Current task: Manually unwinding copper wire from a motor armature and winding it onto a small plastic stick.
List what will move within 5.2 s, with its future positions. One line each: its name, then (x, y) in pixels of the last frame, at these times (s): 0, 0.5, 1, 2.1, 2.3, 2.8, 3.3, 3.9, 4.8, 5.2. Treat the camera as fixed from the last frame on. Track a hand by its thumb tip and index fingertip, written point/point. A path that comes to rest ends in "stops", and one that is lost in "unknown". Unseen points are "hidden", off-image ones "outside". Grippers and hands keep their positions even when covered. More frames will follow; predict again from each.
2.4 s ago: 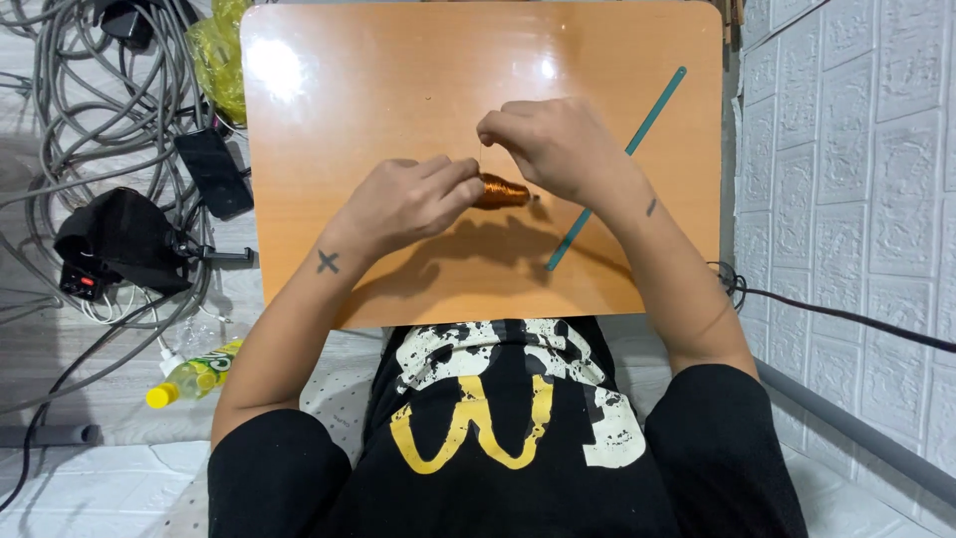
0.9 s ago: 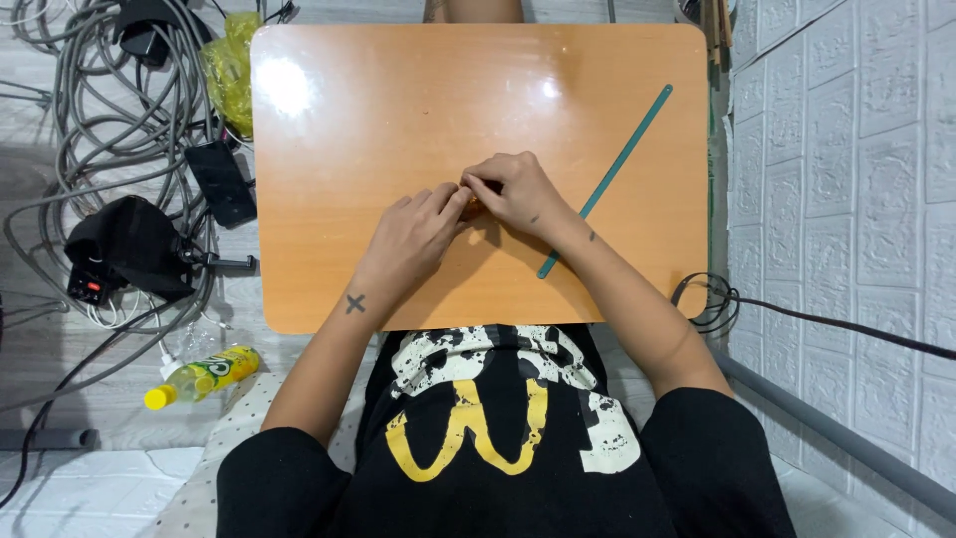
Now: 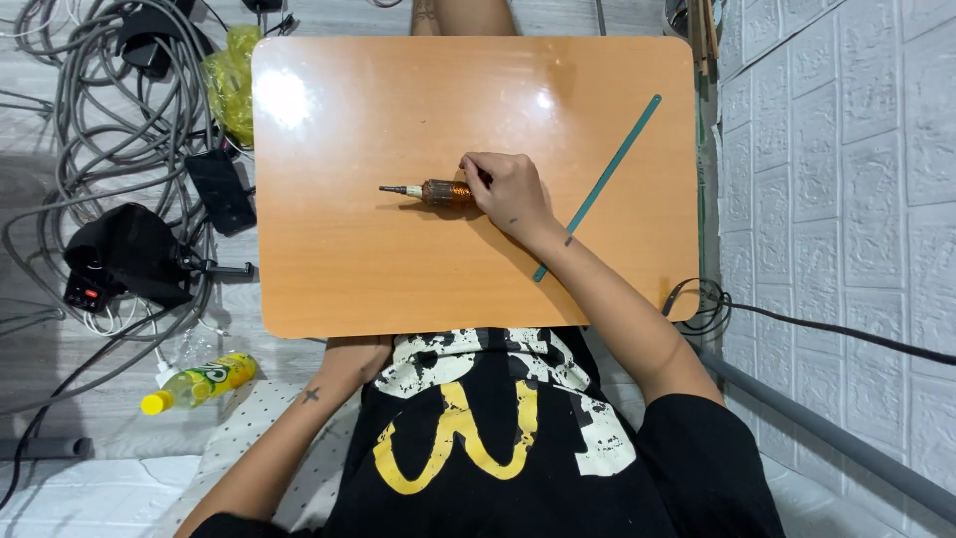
copper-wound motor armature: (451, 193) (451, 198) (453, 196) (453, 197) (457, 188) (453, 185) (455, 182) (457, 190) (451, 162) (452, 167)
left hand: (387, 353)/(376, 368) (388, 339)/(381, 346) (394, 339)/(395, 341) (430, 147)/(421, 145) (457, 182)/(451, 150) (462, 207)/(455, 170) (456, 206)/(452, 162) (457, 206)/(463, 175) (455, 175)/(452, 145) (453, 179)/(453, 146)

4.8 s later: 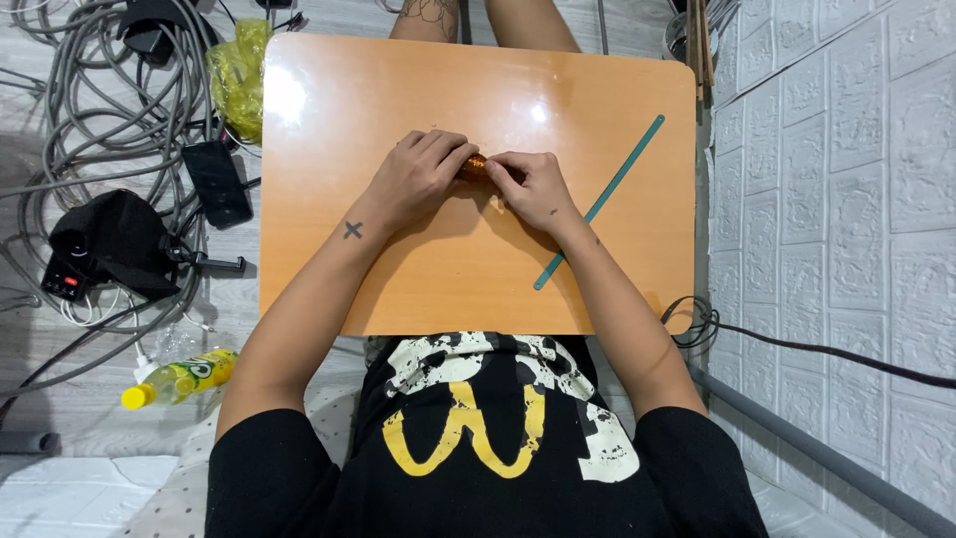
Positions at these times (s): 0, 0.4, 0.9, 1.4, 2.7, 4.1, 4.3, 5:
left hand: (470, 175)/(471, 146) (468, 180)/(472, 147) (470, 180)/(469, 147) (469, 176)/(474, 142) (447, 171)/(469, 138) (480, 176)/(468, 121) (487, 172)/(478, 142) (475, 164)/(477, 139)
right hand: (492, 166)/(483, 169) (493, 169)/(484, 169) (492, 168)/(482, 169) (484, 179)/(482, 165) (481, 178)/(481, 146) (492, 173)/(496, 154) (490, 176)/(486, 163) (490, 167)/(495, 167)

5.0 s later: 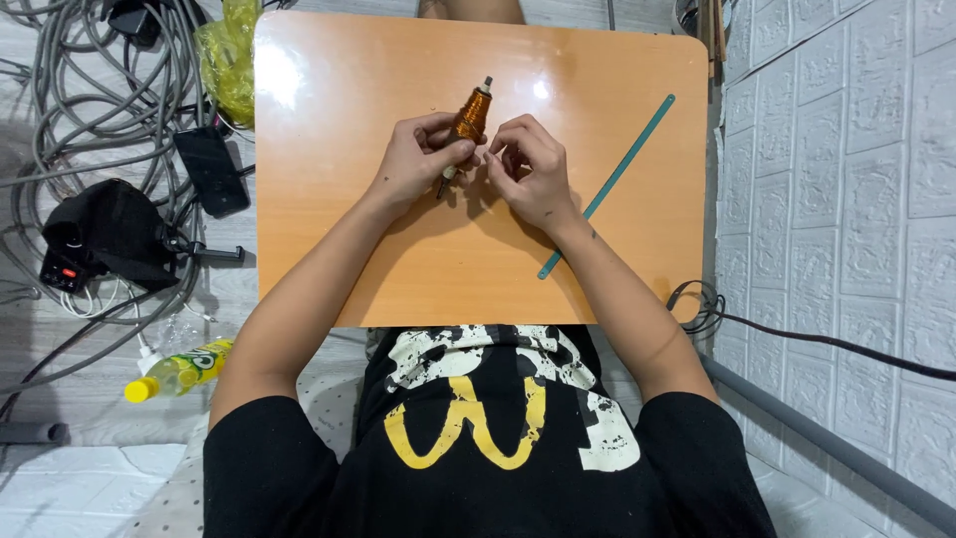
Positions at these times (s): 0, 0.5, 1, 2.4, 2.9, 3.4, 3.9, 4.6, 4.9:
copper-wound motor armature: (466, 129) (460, 127) (456, 122) (455, 122) (439, 113) (417, 100) (407, 94) (412, 96) (428, 100)
left hand: (472, 148)/(473, 121) (461, 136)/(472, 120) (463, 129)/(469, 131) (468, 131)/(470, 129) (432, 106)/(454, 103) (401, 99)/(431, 81) (390, 92)/(417, 74) (400, 92)/(422, 77) (428, 102)/(441, 91)
right hand: (488, 151)/(493, 151) (499, 145)/(506, 149) (587, 93)/(606, 50) (492, 139)/(485, 135) (508, 118)/(505, 113) (530, 83)/(548, 93) (555, 67)/(570, 55) (589, 62)/(601, 43) (525, 132)/(538, 87)

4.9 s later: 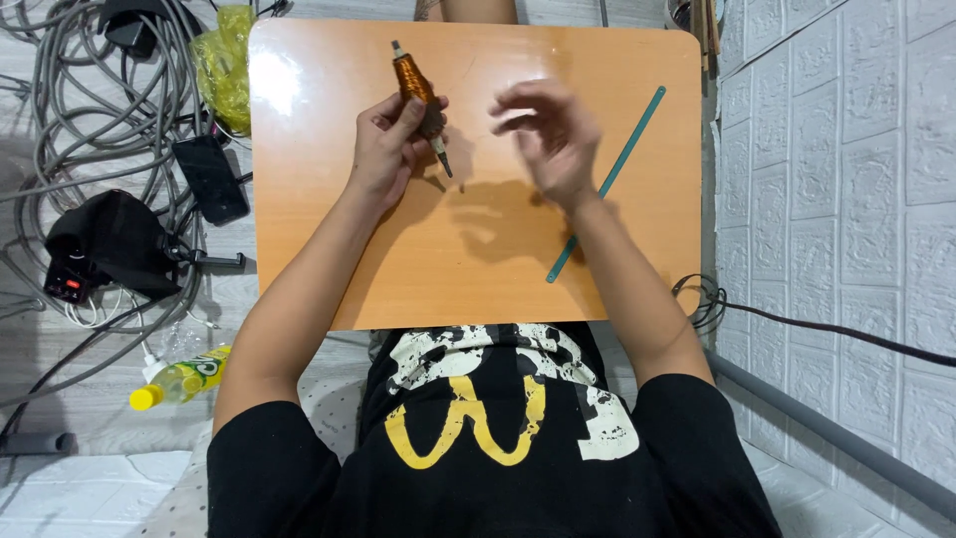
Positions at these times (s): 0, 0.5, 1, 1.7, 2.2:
copper-wound motor armature: (420, 100) (437, 116) (462, 172) (442, 136) (448, 143)
left hand: (419, 102)/(432, 91) (436, 119)/(454, 105) (464, 188)/(474, 145) (456, 154)/(447, 117) (468, 162)/(450, 105)
right hand: (515, 128)/(526, 83) (470, 132)/(470, 89) (495, 111)/(497, 106) (502, 138)/(472, 72) (466, 159)/(449, 125)

